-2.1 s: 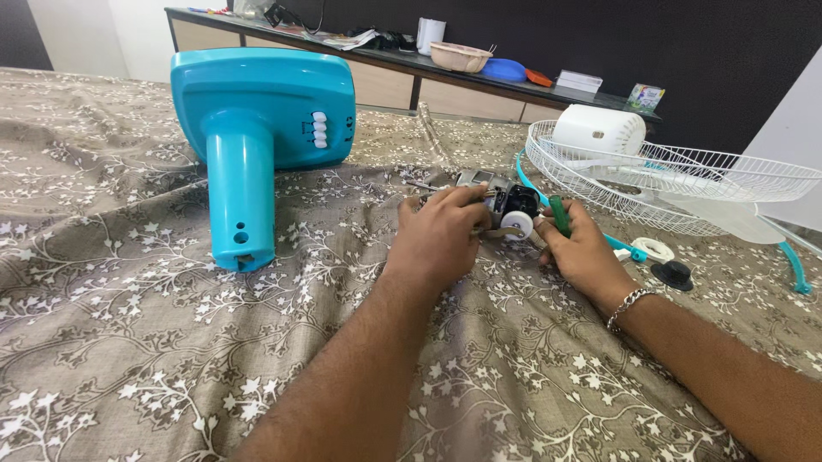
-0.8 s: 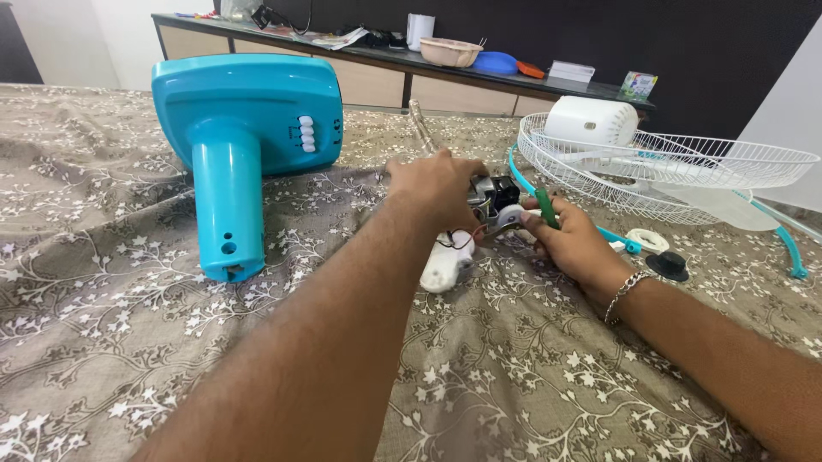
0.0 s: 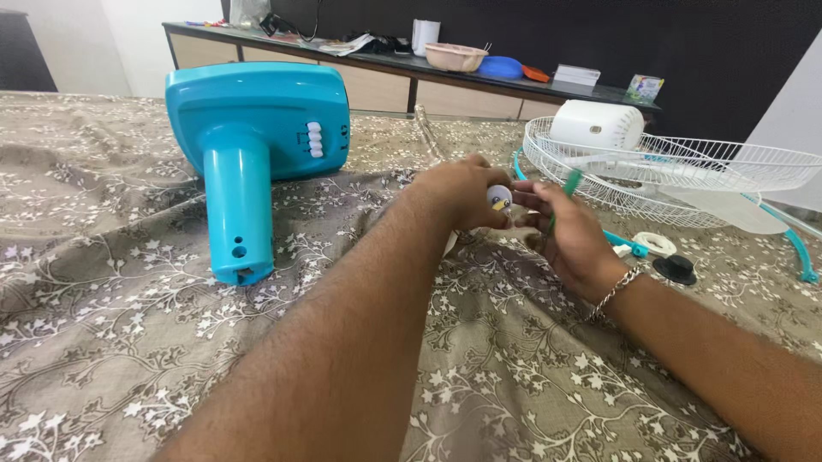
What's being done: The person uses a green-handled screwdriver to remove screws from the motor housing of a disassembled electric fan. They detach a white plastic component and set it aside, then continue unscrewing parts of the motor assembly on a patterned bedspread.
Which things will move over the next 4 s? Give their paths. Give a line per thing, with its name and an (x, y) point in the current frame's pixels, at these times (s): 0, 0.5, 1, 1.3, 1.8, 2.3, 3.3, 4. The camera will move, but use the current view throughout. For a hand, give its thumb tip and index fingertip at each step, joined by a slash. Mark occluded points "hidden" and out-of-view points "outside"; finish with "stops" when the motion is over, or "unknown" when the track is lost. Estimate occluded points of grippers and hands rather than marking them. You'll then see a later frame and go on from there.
green-handled screwdriver: (565, 195) (568, 188) (554, 206) (554, 208) (551, 206) (559, 200) (540, 201) (544, 196)
left hand: (504, 232)/(508, 192) (515, 219)/(502, 185) (506, 218)/(498, 188) (509, 216)/(499, 186) (510, 215)/(496, 182) (522, 224)/(503, 190) (509, 218)/(492, 189) (509, 214)/(492, 184)
right hand: (550, 192)/(526, 200) (563, 187)/(543, 198) (537, 212)/(544, 199) (540, 214)/(547, 201) (535, 213)/(543, 199) (542, 199)/(545, 185) (534, 211)/(529, 201) (555, 201)/(552, 189)

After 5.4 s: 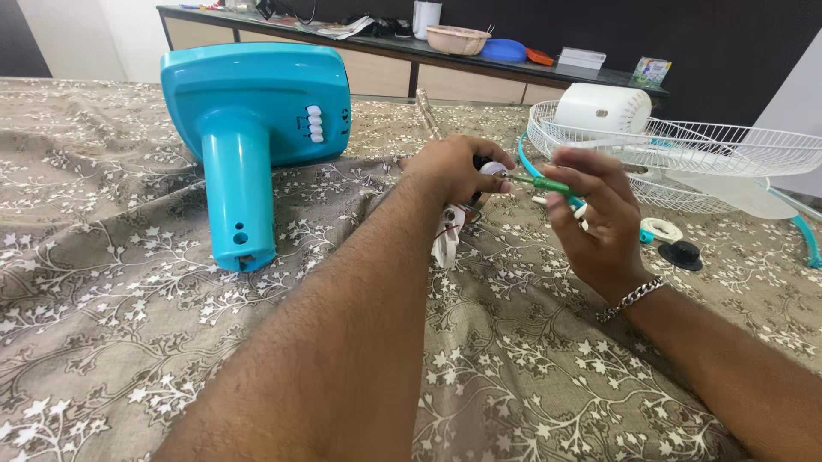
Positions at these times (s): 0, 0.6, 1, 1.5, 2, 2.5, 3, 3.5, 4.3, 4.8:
green-handled screwdriver: (545, 184) (547, 184) (601, 168) (547, 198) (549, 197) (553, 198) (554, 193) (593, 181) (567, 195) (601, 186)
fan motor assembly: (471, 184) (471, 182) (472, 183) (473, 188) (477, 190) (478, 190) (475, 195) (477, 197) (470, 199) (470, 201)
left hand: (514, 194)/(511, 170) (513, 191)/(507, 170) (515, 196)/(506, 172) (521, 203)/(512, 171) (524, 204)/(511, 183) (524, 210)/(512, 180) (513, 234)/(513, 186) (535, 240)/(517, 203) (523, 212)/(514, 203) (521, 212)/(516, 201)
right hand: (554, 203)/(553, 181) (536, 191)/(542, 169) (585, 159)/(573, 160) (519, 191)/(519, 210) (517, 190)/(525, 213) (515, 193)/(516, 191) (520, 195)/(524, 195) (562, 172)/(558, 176) (533, 201)/(540, 199) (566, 188)/(574, 193)

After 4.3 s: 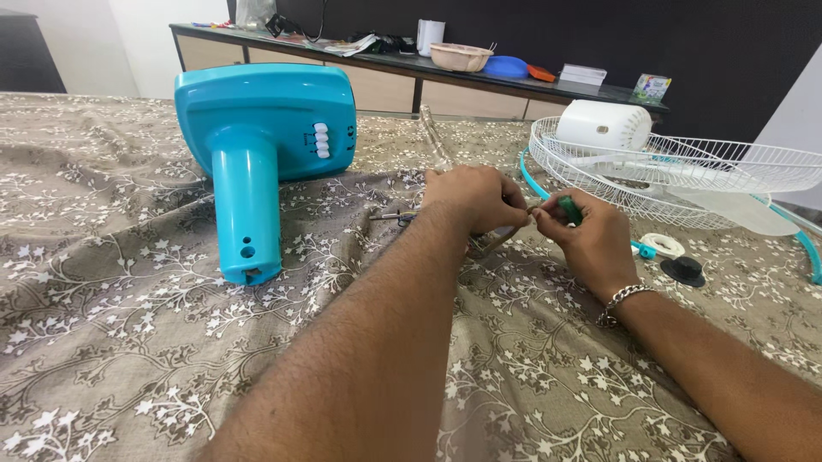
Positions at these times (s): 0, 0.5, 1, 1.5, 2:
green-handled screwdriver: (569, 210) (603, 202) (587, 228) (592, 213) (538, 241)
left hand: (526, 228)/(517, 218) (523, 227)/(518, 217) (526, 227)/(516, 215) (532, 206)/(518, 203) (536, 202)/(520, 194)
right hand: (535, 216)/(542, 215) (568, 204)/(576, 209) (561, 239)/(566, 234) (558, 210)/(553, 229) (505, 247)/(508, 245)

